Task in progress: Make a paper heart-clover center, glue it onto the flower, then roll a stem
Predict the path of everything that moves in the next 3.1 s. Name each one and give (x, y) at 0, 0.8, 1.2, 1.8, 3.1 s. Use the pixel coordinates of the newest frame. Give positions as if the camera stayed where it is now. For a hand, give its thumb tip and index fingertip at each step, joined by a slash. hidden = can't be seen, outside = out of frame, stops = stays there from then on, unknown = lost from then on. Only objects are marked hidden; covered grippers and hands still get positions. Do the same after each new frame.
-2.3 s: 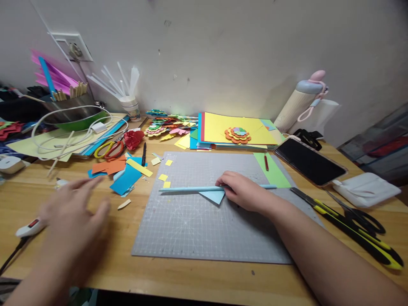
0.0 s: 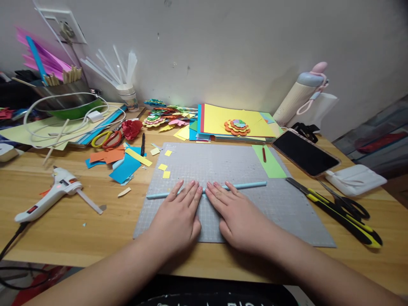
left hand: (197, 216)/(203, 190) (205, 201)/(201, 179) (214, 213)/(204, 184) (201, 203)/(205, 186) (195, 172)/(196, 173)
right hand: (227, 222)/(205, 192) (218, 204)/(203, 184) (220, 212)/(204, 188) (224, 210)/(204, 189) (203, 181)/(193, 194)

